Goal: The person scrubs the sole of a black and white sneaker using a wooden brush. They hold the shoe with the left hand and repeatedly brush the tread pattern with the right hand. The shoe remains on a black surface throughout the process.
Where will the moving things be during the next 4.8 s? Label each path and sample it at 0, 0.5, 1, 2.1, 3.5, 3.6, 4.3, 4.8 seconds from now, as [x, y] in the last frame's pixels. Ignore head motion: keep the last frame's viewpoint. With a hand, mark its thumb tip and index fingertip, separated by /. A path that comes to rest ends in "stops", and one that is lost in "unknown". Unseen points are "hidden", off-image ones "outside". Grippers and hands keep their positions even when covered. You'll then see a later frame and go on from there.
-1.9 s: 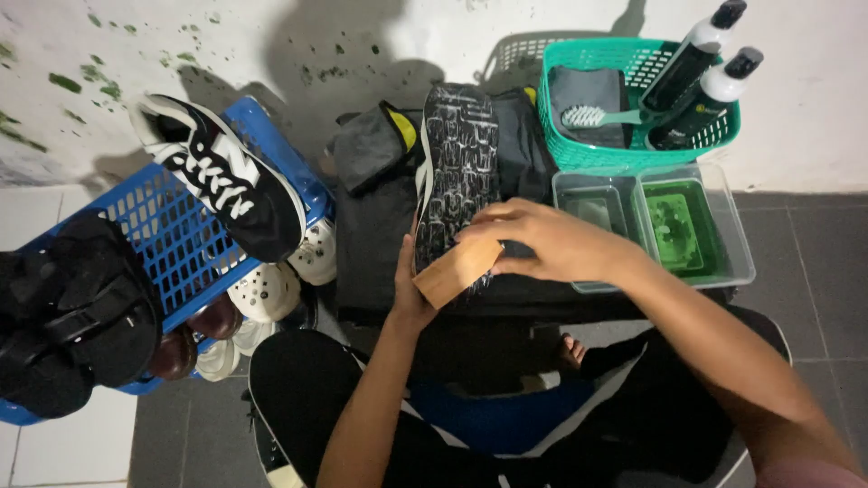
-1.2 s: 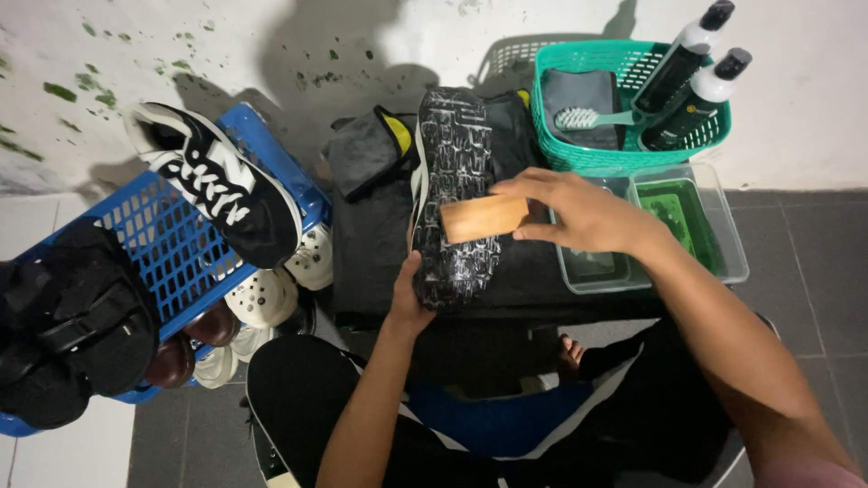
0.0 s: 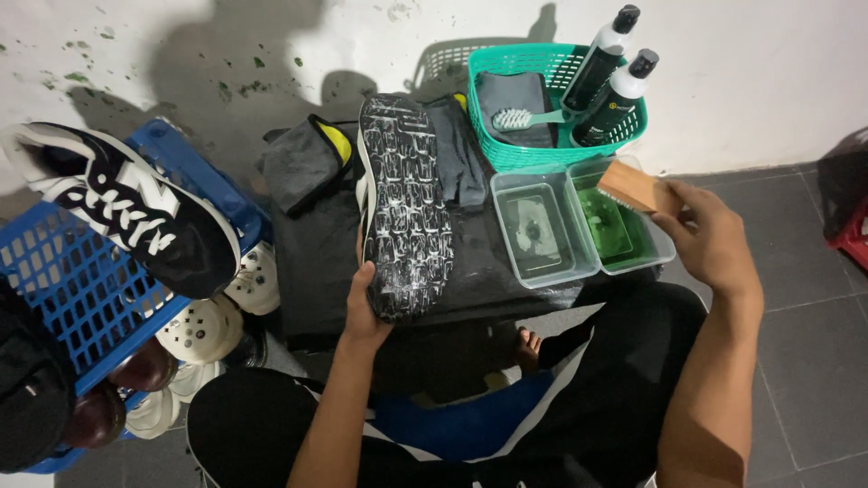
black and white sneaker: [406, 207] [406, 207] [405, 204] [388, 200] [394, 197] [393, 197] [382, 181] [381, 182]
wooden brush: [639, 191] [629, 203] [637, 186] [447, 165] [435, 263] [439, 255] [432, 240] [442, 248]
left hand: [370, 263]/[370, 225] [370, 263]/[371, 224] [373, 261]/[371, 223] [341, 250]/[376, 238] [363, 256]/[391, 252] [366, 251]/[397, 253] [369, 241]/[391, 241] [352, 236]/[379, 219]
right hand: [657, 216]/[668, 183] [648, 222]/[657, 192] [655, 211]/[664, 181] [475, 180]/[468, 145] [469, 257]/[433, 235] [474, 251]/[439, 222] [453, 247]/[423, 226] [465, 243]/[448, 234]

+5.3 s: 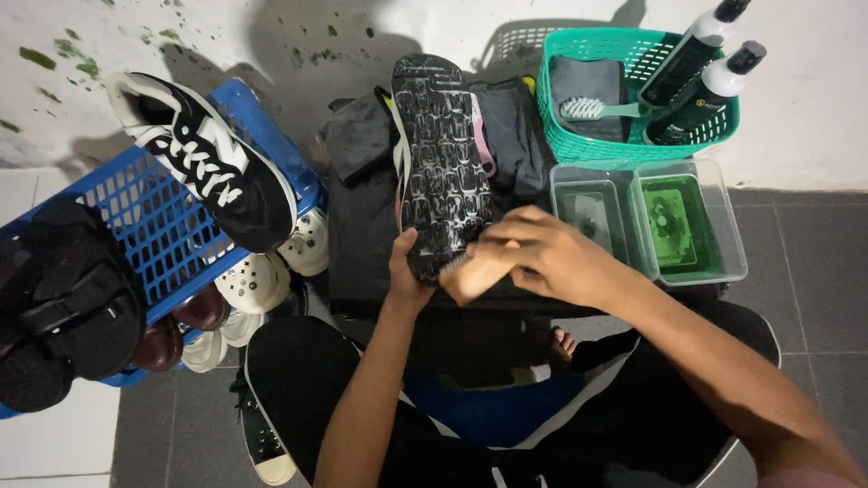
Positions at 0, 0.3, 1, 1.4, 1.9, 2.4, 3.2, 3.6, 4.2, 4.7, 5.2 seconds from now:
wooden brush: [480, 271] [475, 248] [468, 262] [463, 284] [459, 266] [463, 287] [461, 271] [457, 280] [457, 264] [463, 235] [454, 261]
left hand: [401, 214]/[432, 207] [404, 216]/[433, 218] [401, 218]/[434, 210] [388, 208]/[431, 190] [373, 212]/[420, 194] [387, 209]/[411, 182] [385, 210]/[413, 187] [376, 207]/[417, 192] [383, 216]/[420, 197] [385, 204]/[429, 192] [387, 196]/[428, 190]
right hand: [512, 266]/[480, 253] [504, 259]/[479, 236] [498, 258]/[480, 242] [495, 279]/[466, 262] [491, 267]/[465, 258] [492, 293]/[470, 289] [494, 272]/[464, 263] [487, 281]/[465, 277] [490, 265]/[468, 253] [485, 259]/[470, 227] [484, 270]/[461, 247]

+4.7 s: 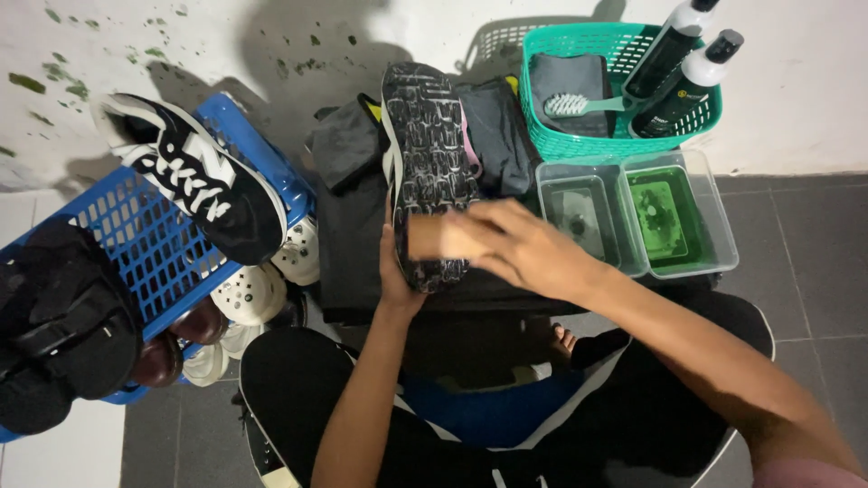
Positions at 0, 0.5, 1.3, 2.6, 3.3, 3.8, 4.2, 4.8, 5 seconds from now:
wooden brush: [452, 237] [444, 263] [447, 208] [453, 198] [451, 196] [452, 179] [447, 173] [458, 203] [461, 222]
left hand: [373, 211]/[418, 196] [375, 202]/[416, 194] [390, 219]/[389, 189] [392, 220]/[395, 189] [420, 234]/[395, 192] [410, 226]/[413, 194] [426, 235]/[409, 190] [404, 234]/[410, 201] [401, 230]/[421, 212]
right hand: [475, 260]/[458, 229] [474, 271]/[450, 250] [464, 233]/[454, 216] [471, 211]/[458, 197] [467, 211]/[461, 190] [467, 209]/[469, 197] [463, 198]/[454, 181] [478, 235]/[466, 200] [481, 248]/[454, 212]

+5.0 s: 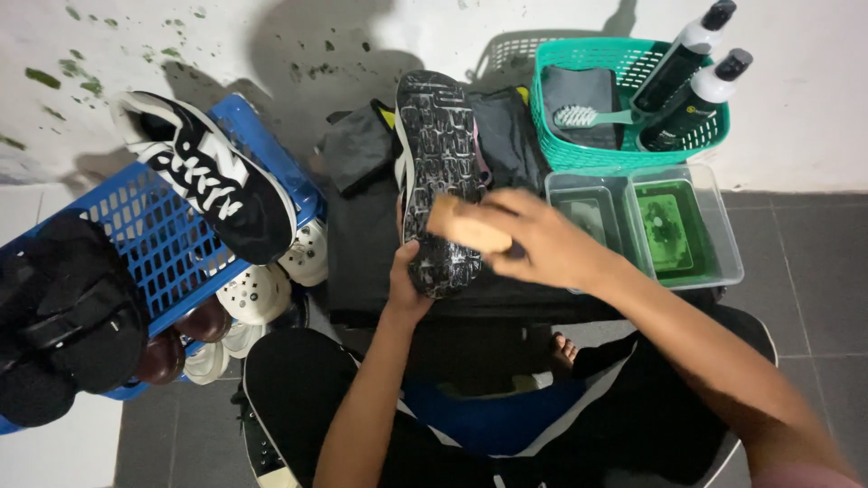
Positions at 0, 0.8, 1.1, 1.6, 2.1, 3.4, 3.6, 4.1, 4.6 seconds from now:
black and white sneaker: [441, 183] [439, 187] [441, 183] [440, 185] [440, 186] [455, 195] stops
wooden brush: [469, 225] [470, 247] [467, 267] [475, 266] [488, 237] [522, 227] [520, 249] [505, 264] [486, 285]
left hand: [409, 232]/[428, 215] [407, 228]/[438, 217] [413, 243]/[438, 233] [396, 222]/[433, 215] [401, 230]/[434, 217] [410, 244]/[439, 231] [418, 250]/[443, 240] [421, 242]/[445, 241] [411, 245]/[439, 238]
right hand: [488, 251]/[463, 215] [495, 267]/[471, 250] [491, 277]/[467, 274] [504, 269]/[473, 268] [515, 243]/[483, 230] [552, 240]/[516, 219] [553, 256]/[510, 241] [541, 270]/[495, 262] [520, 286]/[479, 291]

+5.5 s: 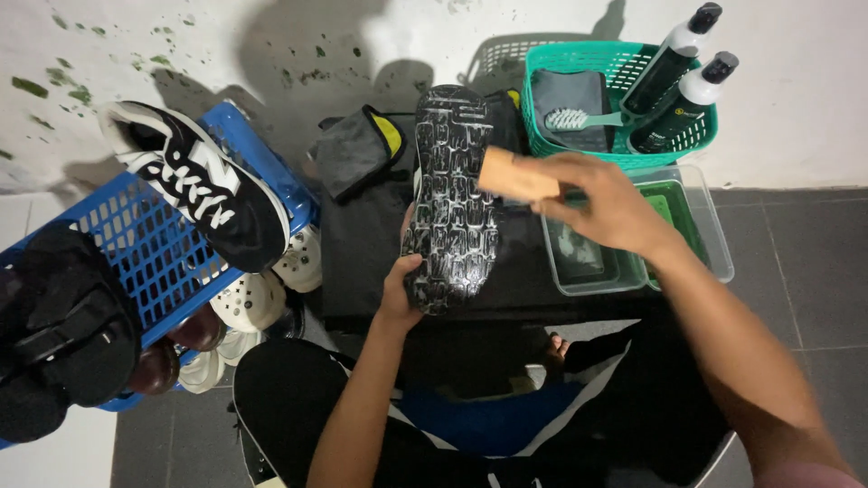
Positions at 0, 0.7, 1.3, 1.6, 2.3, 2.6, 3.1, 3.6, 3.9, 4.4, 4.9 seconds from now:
wooden brush: [521, 178] [527, 162] [517, 143] [511, 121] [490, 117] [489, 113] [473, 133] [494, 108] [479, 116] [479, 136] [489, 119]
left hand: [414, 255]/[439, 240] [419, 248]/[435, 217] [418, 243]/[435, 215] [423, 263]/[426, 231] [433, 269]/[426, 214] [449, 279]/[430, 212] [442, 260]/[446, 214] [452, 285]/[446, 225] [451, 290]/[438, 219] unknown
right hand: [538, 208]/[517, 166] [546, 192]/[523, 150] [536, 165]/[511, 134] [520, 145]/[506, 109] [502, 150]/[493, 123] [501, 146]/[490, 119] [490, 162]/[476, 123] [501, 142]/[504, 103] [486, 150]/[493, 132] [496, 161]/[479, 125] [507, 152]/[503, 122]

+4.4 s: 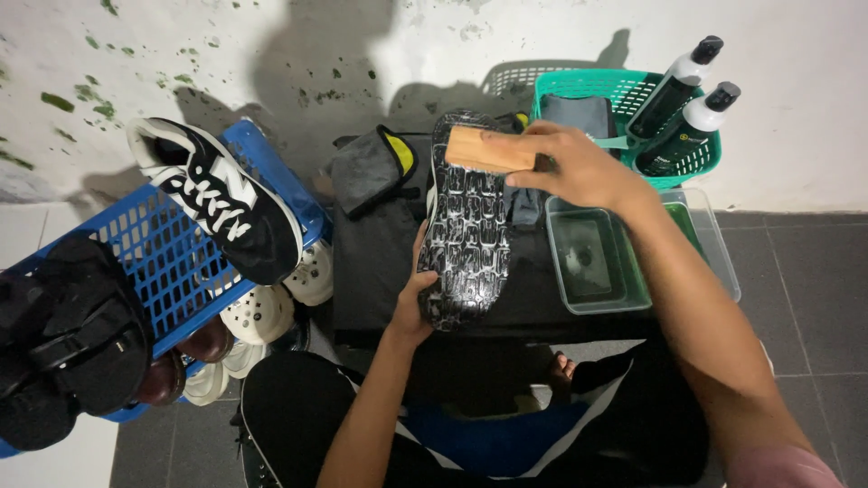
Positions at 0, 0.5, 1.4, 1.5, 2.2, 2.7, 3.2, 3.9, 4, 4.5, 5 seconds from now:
wooden brush: [491, 150] [500, 134] [471, 165] [474, 133] [462, 133] [470, 115] [464, 135] [470, 127] [468, 139] [470, 127] [474, 135]
right hand: [507, 176]/[490, 140] [517, 167]/[514, 138] [500, 178]/[460, 147] [500, 160]/[476, 123] [486, 160]/[469, 121] [491, 144]/[482, 113] [482, 166]/[479, 141] [496, 148]/[474, 107] [488, 166]/[469, 119] [490, 151]/[472, 129] [499, 157]/[473, 122]

